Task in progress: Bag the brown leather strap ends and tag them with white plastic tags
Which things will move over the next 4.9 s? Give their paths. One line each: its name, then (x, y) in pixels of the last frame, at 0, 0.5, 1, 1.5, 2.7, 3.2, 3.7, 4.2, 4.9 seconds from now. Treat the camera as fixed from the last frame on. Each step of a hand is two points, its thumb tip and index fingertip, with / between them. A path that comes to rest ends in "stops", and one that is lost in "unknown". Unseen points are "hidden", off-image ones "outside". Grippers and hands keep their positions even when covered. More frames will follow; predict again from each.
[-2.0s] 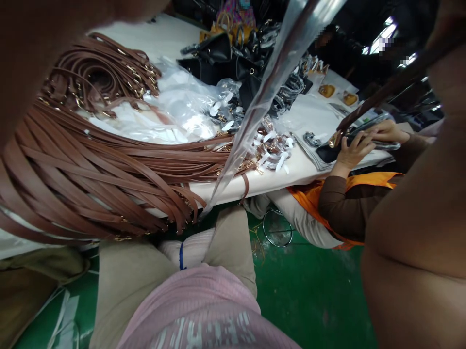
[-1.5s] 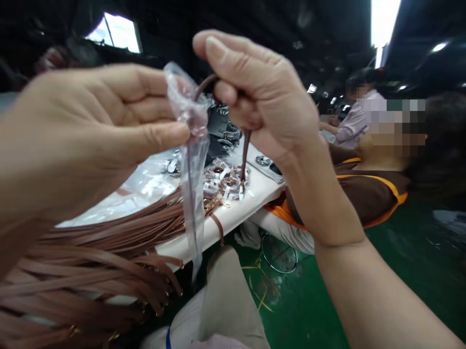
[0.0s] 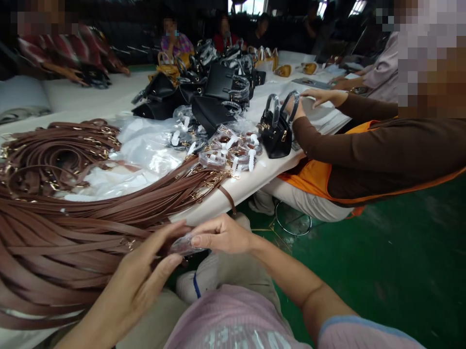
brown leather strap: (183, 246) (192, 231) (167, 241) (169, 237) (157, 247) (147, 211) (164, 248) (120, 230) (139, 253)
clear plastic sleeve: (185, 244) (197, 226) (188, 252) (180, 253) (152, 253) (137, 204) (164, 248) (117, 228) (137, 252)
left hand: (178, 263)/(177, 232) (190, 237)/(199, 234) (140, 251)/(142, 232) (171, 235)/(167, 218) (130, 267)/(163, 245) (136, 207)/(138, 183) (158, 256)/(175, 262) (113, 230)/(121, 205) (107, 250)/(155, 234)
right hand: (193, 242)/(193, 250) (213, 220)/(197, 213) (190, 253)/(190, 265) (189, 249)/(178, 271) (183, 228)/(165, 236) (166, 242)/(158, 261) (168, 234)/(173, 235) (147, 265)/(146, 269) (163, 223)/(169, 240)

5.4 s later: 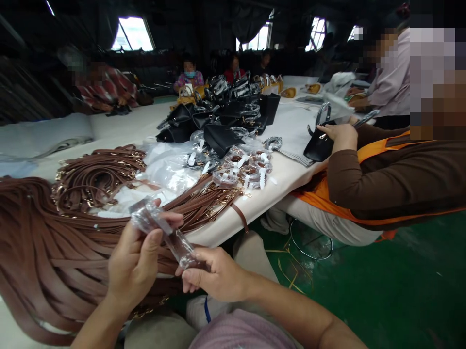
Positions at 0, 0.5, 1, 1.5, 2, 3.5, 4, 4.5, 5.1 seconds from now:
brown leather strap: (160, 229) (192, 270) (166, 237) (179, 244) (189, 265) hidden hidden hidden (198, 276)
clear plastic sleeve: (160, 229) (192, 270) (166, 237) (178, 242) (189, 263) hidden hidden hidden (198, 276)
white plastic tag: hidden hidden hidden hidden hidden hidden hidden (165, 216) (201, 276)
left hand: (160, 230)/(167, 212) (186, 275)/(198, 283) (148, 236)/(170, 219) (182, 256)/(186, 248) (185, 276)/(186, 294) unknown
right hand: (181, 274)/(178, 275) (193, 252)/(198, 254) (190, 259)/(178, 250) (196, 252)/(187, 267) (215, 239)/(196, 238) (138, 192)/(139, 193) (130, 192)/(137, 190) (146, 233)/(159, 231) (207, 282)/(209, 276)

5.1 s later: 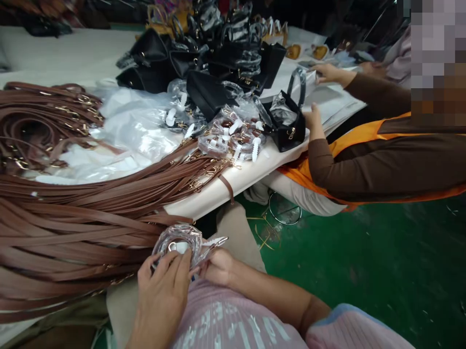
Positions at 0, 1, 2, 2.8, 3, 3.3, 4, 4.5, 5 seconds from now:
brown leather strap: (181, 248) (188, 250) (199, 261) (201, 281) (201, 281) (198, 286) (195, 293) (193, 293) (191, 293)
clear plastic sleeve: (181, 248) (190, 252) (199, 264) (202, 284) (203, 284) (200, 288) (197, 295) (193, 295) (191, 295)
white plastic tag: (183, 248) (200, 251) (198, 253) (195, 265) (195, 265) (192, 273) (188, 278) stops
left hand: (190, 266)/(192, 250) (191, 257)/(189, 248) (197, 267)/(199, 270) (202, 278)/(203, 275) (200, 275)/(200, 272) (193, 273)/(192, 278) (190, 275)/(190, 278) (190, 277)/(187, 282) (190, 282)/(189, 285)
right hand: (191, 254)/(193, 247) (196, 255)/(197, 260) (206, 260)/(211, 252) (196, 276)/(200, 275) (198, 274)/(204, 271) (197, 274)/(197, 272) (190, 282)/(193, 277) (189, 282)/(200, 282) (194, 281)/(201, 281)

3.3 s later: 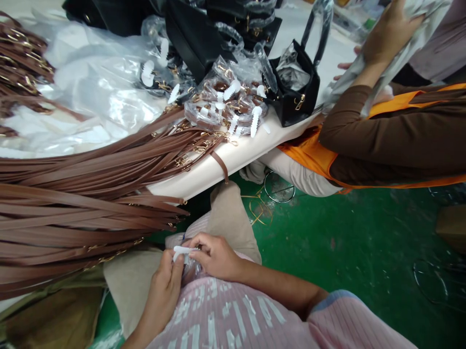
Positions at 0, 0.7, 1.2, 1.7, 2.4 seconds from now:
brown leather strap: (189, 266) (186, 272) (184, 271) (182, 270) (182, 276)
clear plastic sleeve: (191, 268) (188, 274) (184, 273) (182, 272) (183, 278)
white plastic tag: (183, 253) (179, 259) (181, 260) (183, 259) (182, 264)
right hand: (187, 255)/(188, 253) (179, 265)/(183, 257) (180, 261)/(192, 261) (186, 259)/(193, 260) (177, 264)/(180, 260)

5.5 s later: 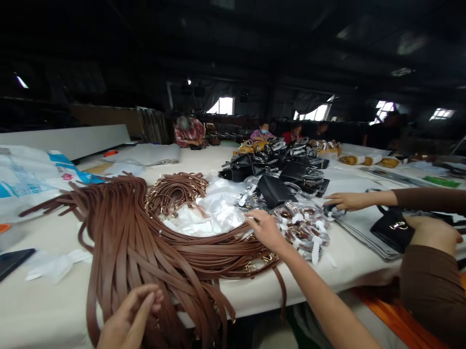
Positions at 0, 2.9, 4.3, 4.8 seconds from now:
brown leather strap: hidden (234, 322) (281, 308) (253, 283)
left hand: (158, 296)/(156, 288) (196, 248)/(197, 249) (155, 198)/(151, 201) unknown

